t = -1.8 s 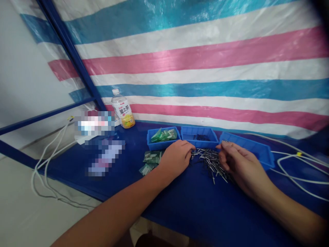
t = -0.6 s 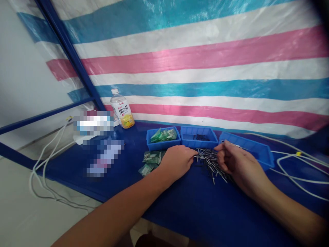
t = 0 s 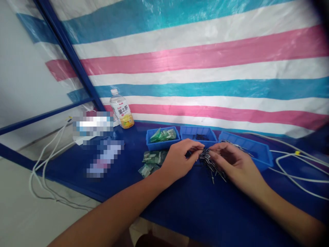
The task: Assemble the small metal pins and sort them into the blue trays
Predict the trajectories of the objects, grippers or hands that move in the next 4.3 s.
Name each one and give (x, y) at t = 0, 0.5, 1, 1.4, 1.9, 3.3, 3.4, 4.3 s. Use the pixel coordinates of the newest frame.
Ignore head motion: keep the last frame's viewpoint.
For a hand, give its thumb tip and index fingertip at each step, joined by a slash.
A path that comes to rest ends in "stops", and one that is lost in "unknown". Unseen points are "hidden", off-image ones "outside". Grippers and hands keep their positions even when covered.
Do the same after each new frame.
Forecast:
left hand: (201, 151)/(205, 149) (205, 154)/(207, 152) (210, 159)/(208, 150) (207, 158)/(212, 152) (202, 155)/(200, 153) (206, 155)/(205, 141) stops
right hand: (211, 153)/(210, 152) (207, 158)/(208, 156) (207, 161)/(208, 147) (211, 157)/(209, 157) (206, 159)/(205, 155) (208, 157)/(207, 159) (207, 158)/(207, 160) (206, 159)/(201, 161)

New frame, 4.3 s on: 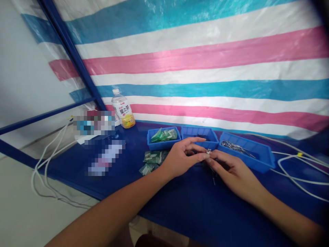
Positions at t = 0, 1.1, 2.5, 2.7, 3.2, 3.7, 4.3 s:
small metal pin: (209, 152) (224, 144) hidden hidden hidden hidden hidden
left hand: (209, 156)/(206, 141) (198, 160)/(201, 156) (210, 159)/(206, 146) (208, 158)/(209, 149) (204, 154)/(207, 151) (204, 154)/(196, 150) (208, 156)/(205, 149)
right hand: (207, 160)/(202, 161) (226, 140)/(220, 149) (212, 159)/(208, 149) (213, 157)/(211, 153) (209, 160)/(205, 157) (213, 154)/(211, 151) (212, 160)/(209, 149)

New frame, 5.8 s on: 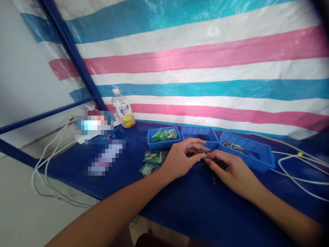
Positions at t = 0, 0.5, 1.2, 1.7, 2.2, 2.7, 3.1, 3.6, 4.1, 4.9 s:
small metal pin: (206, 155) (226, 138) hidden hidden hidden hidden hidden hidden hidden hidden
small metal pin: hidden hidden (201, 156) (204, 149) (204, 152) (205, 155) (207, 157) (208, 155) (205, 152) (205, 153)
left hand: (206, 157)/(207, 144) (207, 169)/(210, 160) (195, 157)/(203, 158) (195, 149)/(207, 148) (199, 157)/(211, 147) (201, 157)/(209, 146) (207, 161)/(210, 144) (206, 157)/(210, 148) (204, 154)/(201, 147) (205, 155)/(199, 147)
right hand: (206, 160)/(202, 163) (220, 143)/(217, 146) (217, 146)/(213, 156) (211, 152)/(211, 164) (209, 159)/(206, 154) (210, 159)/(207, 157) (208, 163)/(208, 161) (210, 158)/(210, 158) (207, 159)/(207, 155) (209, 158)/(206, 156)

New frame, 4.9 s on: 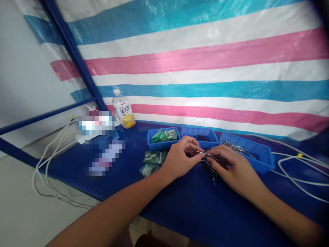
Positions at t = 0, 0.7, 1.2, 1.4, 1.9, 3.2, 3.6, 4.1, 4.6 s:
small metal pin: (205, 154) (206, 153) (207, 152) (209, 149) (223, 145) hidden hidden hidden hidden
left hand: (205, 156)/(199, 148) (206, 158)/(201, 146) (208, 156)/(201, 145) (207, 156)/(202, 149) (203, 165)/(206, 158) (209, 160)/(206, 149) (206, 156)/(209, 155) (204, 156)/(207, 149) (201, 156)/(195, 147)
right hand: (209, 159)/(206, 157) (208, 160)/(206, 168) (207, 161)/(206, 169) (209, 157)/(205, 162) (223, 142)/(220, 153) (208, 162)/(211, 161) (212, 160)/(209, 157) (207, 161)/(205, 156) (208, 159)/(205, 152)

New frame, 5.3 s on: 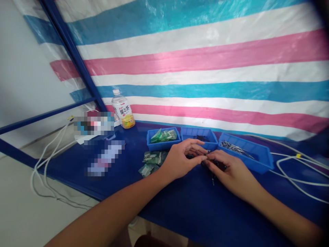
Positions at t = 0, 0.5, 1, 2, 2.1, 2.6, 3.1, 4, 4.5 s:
small metal pin: (207, 154) (213, 146) hidden hidden hidden hidden hidden hidden hidden
left hand: (206, 160)/(205, 145) (204, 164)/(208, 159) (199, 163)/(203, 159) (208, 161)/(208, 147) (208, 160)/(205, 145) (206, 159)/(210, 154) (204, 158)/(195, 149) (205, 157)/(204, 146) (204, 164)/(211, 154)
right hand: (206, 161)/(204, 165) (212, 149)/(209, 155) (208, 153)/(206, 157) (209, 162)/(207, 151) (211, 161)/(206, 145) (209, 161)/(208, 158) (206, 162)/(206, 157) (211, 163)/(202, 151) (207, 157)/(208, 156)

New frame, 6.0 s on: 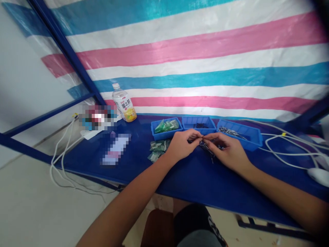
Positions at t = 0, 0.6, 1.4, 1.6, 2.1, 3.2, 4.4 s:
small metal pin: (203, 138) (204, 138) (205, 137) (204, 139) (203, 137) (217, 130) hidden
left hand: (202, 140)/(204, 138) (203, 139)/(201, 133) (204, 140)/(207, 136) (202, 139)/(206, 135) (202, 140)/(200, 139) (197, 145)/(200, 142) (200, 141)/(206, 132)
right hand: (206, 142)/(204, 139) (206, 141)/(205, 140) (208, 140)/(207, 139) (206, 143)/(205, 139) (207, 141)/(205, 135) (216, 129)/(213, 137) (207, 140)/(204, 137)

